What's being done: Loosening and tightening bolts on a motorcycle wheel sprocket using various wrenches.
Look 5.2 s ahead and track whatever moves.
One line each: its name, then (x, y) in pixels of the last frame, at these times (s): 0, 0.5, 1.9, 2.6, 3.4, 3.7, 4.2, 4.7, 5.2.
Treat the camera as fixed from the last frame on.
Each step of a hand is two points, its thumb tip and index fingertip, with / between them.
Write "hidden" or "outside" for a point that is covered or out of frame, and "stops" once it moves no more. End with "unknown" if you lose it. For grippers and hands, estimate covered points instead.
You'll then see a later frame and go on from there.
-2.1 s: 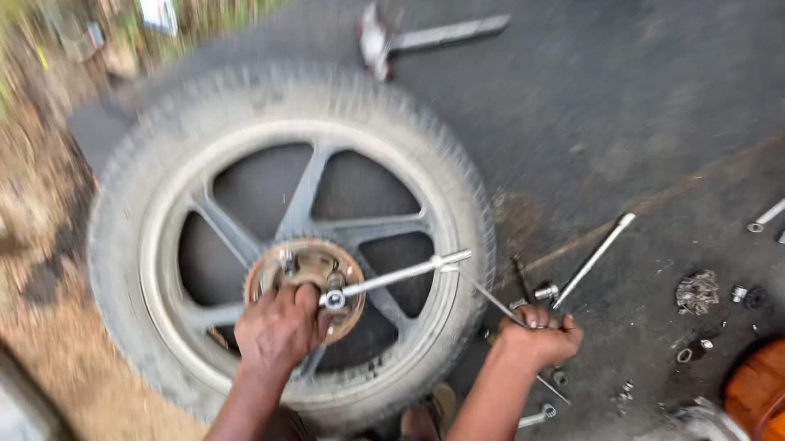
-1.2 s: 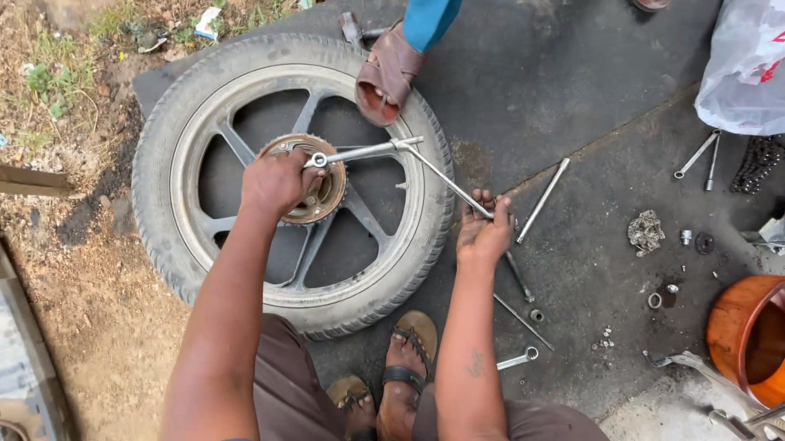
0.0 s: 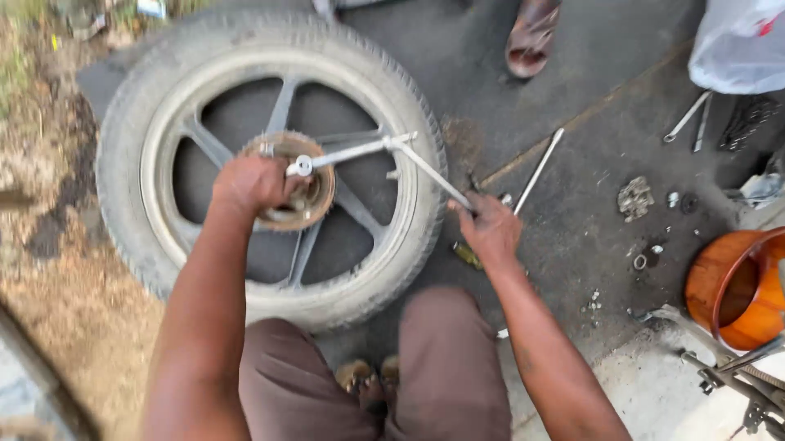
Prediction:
shorter silver ring spanner: (437, 179) (448, 188) (437, 171) (439, 185) (432, 189) (427, 176) (421, 176) (429, 180) (427, 181)
right hand: (451, 207)/(462, 194) (493, 179)/(491, 188) (528, 183)/(509, 200) (515, 187)/(500, 203) (506, 194)/(493, 208) (499, 176)/(485, 192) (511, 192)/(490, 203) (509, 183)/(493, 197) (510, 196)/(495, 206)

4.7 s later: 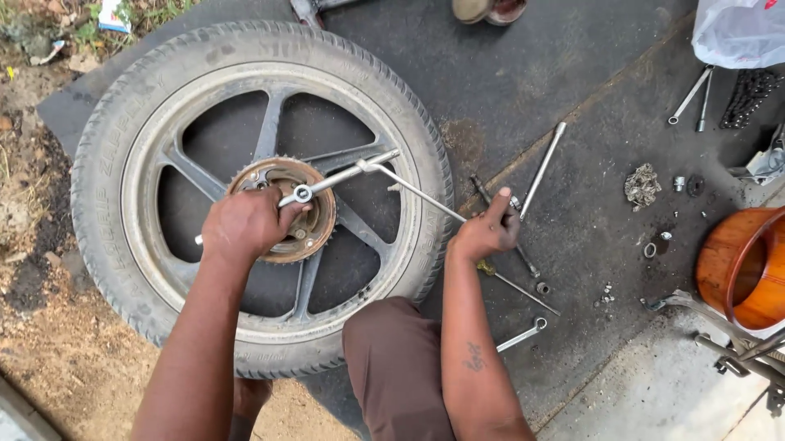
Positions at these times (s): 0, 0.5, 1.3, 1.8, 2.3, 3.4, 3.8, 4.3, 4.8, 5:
right hand: (508, 193)/(492, 208) (511, 203)/(495, 216) (503, 198)/(494, 201) (515, 200)/(499, 195) (514, 201)/(493, 198) (519, 198)/(501, 193) (516, 198)/(497, 195) (515, 195)/(495, 193) (511, 197)/(494, 198) (500, 201)/(486, 204)

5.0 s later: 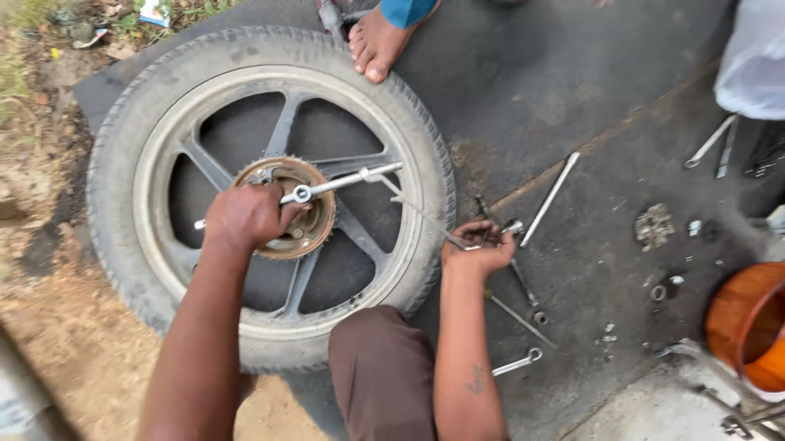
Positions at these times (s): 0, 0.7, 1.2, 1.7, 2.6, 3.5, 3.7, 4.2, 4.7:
sliding T-handle socket wrench: (303, 194) (294, 184) (302, 189) (296, 192) (299, 193) (300, 232) (302, 205) (281, 208) (288, 205)
shorter silver ring spanner: (422, 213) (436, 212) (406, 229) (406, 233) (438, 205) (404, 201) (393, 176) (387, 230) (395, 214)
left hand: (305, 201)/(276, 201) (303, 193)/(273, 190) (297, 203)/(269, 205) (295, 204)/(268, 203) (297, 194)/(272, 194) (292, 229)/(259, 226) (296, 201)/(262, 203) (279, 214)/(256, 211) (283, 215)/(254, 214)
right hand: (508, 228)/(494, 229) (500, 223)/(482, 238) (504, 227)/(488, 239) (499, 217)/(484, 230) (487, 222)/(478, 231) (498, 228)/(483, 247) (486, 231)/(481, 249) (515, 223)/(499, 230) (510, 252)/(494, 250)

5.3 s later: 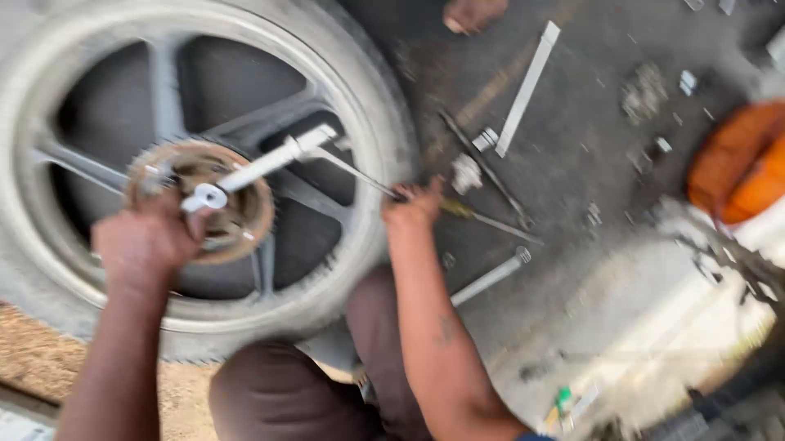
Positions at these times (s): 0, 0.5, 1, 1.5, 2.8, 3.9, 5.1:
sliding T-handle socket wrench: (211, 196) (169, 177) (200, 196) (221, 197) (205, 179) (209, 182) (221, 191)
shorter silver ring spanner: (358, 173) (507, 305) (530, 279) stops
longer silver ring spanner: (486, 281) (486, 281) (511, 312) (521, 430) (384, 190) (320, 108) (329, 77)
left hand: (203, 210)/(163, 223) (172, 202)/(155, 204) (200, 208)/(163, 229) (221, 211)/(189, 225) (203, 198)/(174, 209) (201, 193)/(158, 219) (205, 182)/(163, 206)
right hand: (440, 175)/(423, 189) (563, 264)/(548, 271) (456, 285)/(466, 291) (485, 291)/(484, 270) (500, 153)/(480, 168) (486, 118)/(478, 136) (491, 99)/(482, 117)

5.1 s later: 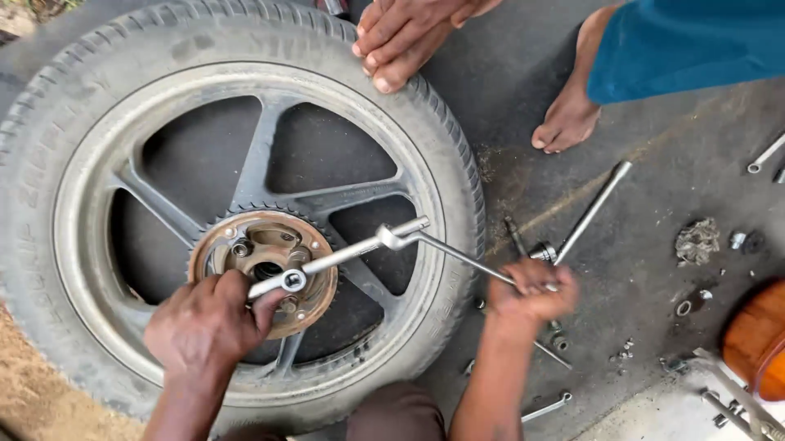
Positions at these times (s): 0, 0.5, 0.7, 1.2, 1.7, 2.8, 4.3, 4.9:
sliding T-handle socket wrench: (294, 281) (299, 271) (289, 279) (293, 273) (304, 275) (309, 288) (297, 338) (198, 380)
longer silver ring spanner: (466, 258) (476, 252) (476, 258) (490, 225) (489, 247) (544, 238) (513, 345) (451, 315)
left hand: (284, 269)/(236, 282) (288, 288)/(249, 288) (285, 308)/(238, 303) (284, 303)/(246, 290) (290, 288)/(243, 304) (291, 293)/(243, 313) (344, 363)/(312, 281) (216, 406)/(183, 381)
right hand: (573, 263)/(559, 276) (596, 278)/(573, 296) (592, 283)/(573, 297) (622, 266)/(597, 279) (628, 271)/(605, 288) outside/(783, 282) (518, 406)/(526, 390) (455, 365)/(457, 357)

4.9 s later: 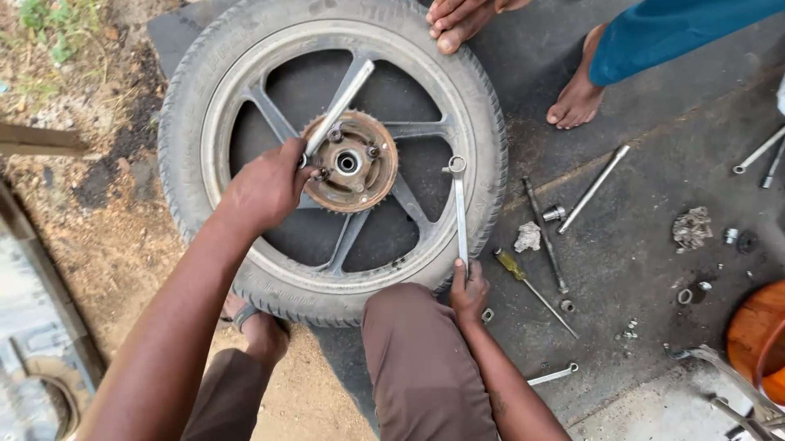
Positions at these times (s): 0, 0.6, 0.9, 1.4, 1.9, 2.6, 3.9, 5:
sliding T-handle socket wrench: (309, 149) (312, 175) (310, 185) (315, 171) (318, 166) stops
longer silver ring spanner: (461, 224) (456, 224) (458, 226) (459, 220) (465, 214) (451, 155) (427, 167) (443, 154)
left hand: (316, 168)/(297, 153) (311, 179)/(310, 172) (309, 184)/(316, 180) (320, 183)/(313, 175) (324, 172)/(312, 161) (333, 174)/(315, 164) (336, 175)/(320, 159) (314, 176)/(288, 192)
right hand: (460, 262)/(462, 265) (457, 263)/(460, 264) (458, 263)/(461, 265) (460, 263)/(463, 264) (475, 269)/(473, 261) (484, 186)/(494, 174) (523, 167)/(510, 177) (536, 138)/(531, 154)

